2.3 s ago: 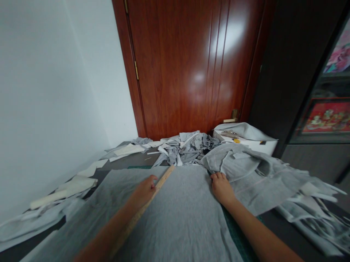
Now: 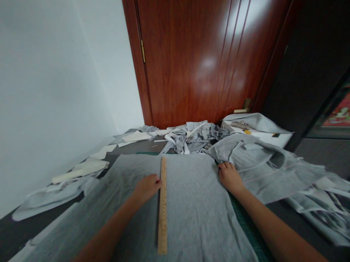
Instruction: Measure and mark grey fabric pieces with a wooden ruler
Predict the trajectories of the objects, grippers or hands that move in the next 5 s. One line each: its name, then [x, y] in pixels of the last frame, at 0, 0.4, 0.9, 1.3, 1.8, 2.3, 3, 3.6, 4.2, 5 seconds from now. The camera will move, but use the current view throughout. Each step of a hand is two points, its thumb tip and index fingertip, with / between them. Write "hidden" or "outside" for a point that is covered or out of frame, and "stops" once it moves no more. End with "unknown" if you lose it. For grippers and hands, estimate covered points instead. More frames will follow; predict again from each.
wooden ruler: [163, 205] [158, 203] [165, 210] [155, 206] [149, 205] [151, 207] stops
left hand: [159, 181]/[158, 187] [157, 179]/[156, 183] [168, 189]/[166, 185] [158, 188]/[161, 176] [157, 181]/[156, 178] [157, 184]/[157, 180] [159, 185]/[159, 181] [159, 184]/[159, 182] [160, 184]/[159, 181] [160, 178]/[166, 172]

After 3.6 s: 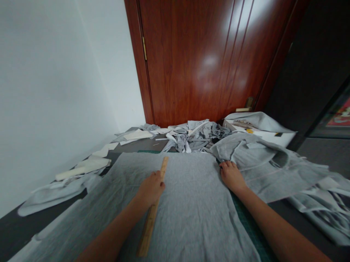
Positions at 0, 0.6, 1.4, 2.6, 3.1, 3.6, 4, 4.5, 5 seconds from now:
pink tailor's chalk: hidden hidden [223, 166] [173, 162] [171, 159] stops
left hand: [161, 182]/[160, 180] [162, 181]/[160, 179] [162, 176]/[167, 170] stops
right hand: [223, 168]/[220, 167] [223, 168]/[220, 167] [224, 169]/[221, 169] [174, 163]/[171, 162] [172, 159]/[170, 159] stops

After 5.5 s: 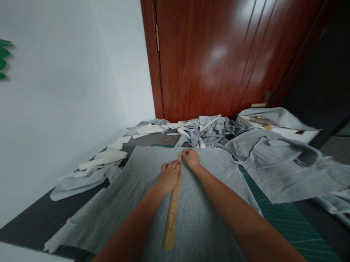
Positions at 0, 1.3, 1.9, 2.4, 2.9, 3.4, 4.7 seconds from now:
pink tailor's chalk: [184, 154] [181, 182] [177, 241] [187, 160] [184, 153] [184, 155] [180, 198]
right hand: [185, 154]/[183, 154] [182, 182]/[180, 182] [177, 243]/[173, 243] [187, 159]/[186, 159] [185, 153]/[184, 153] [185, 155]/[183, 155] [182, 198]/[178, 199]

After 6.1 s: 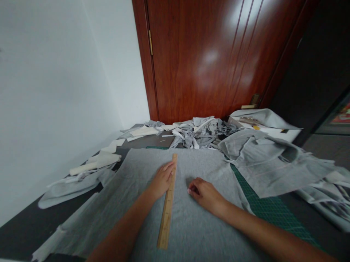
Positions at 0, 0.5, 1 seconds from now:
pink tailor's chalk: [189, 191] [186, 190] [178, 172]
right hand: [191, 191]/[189, 192] [189, 189]/[186, 191] [179, 172]/[177, 172]

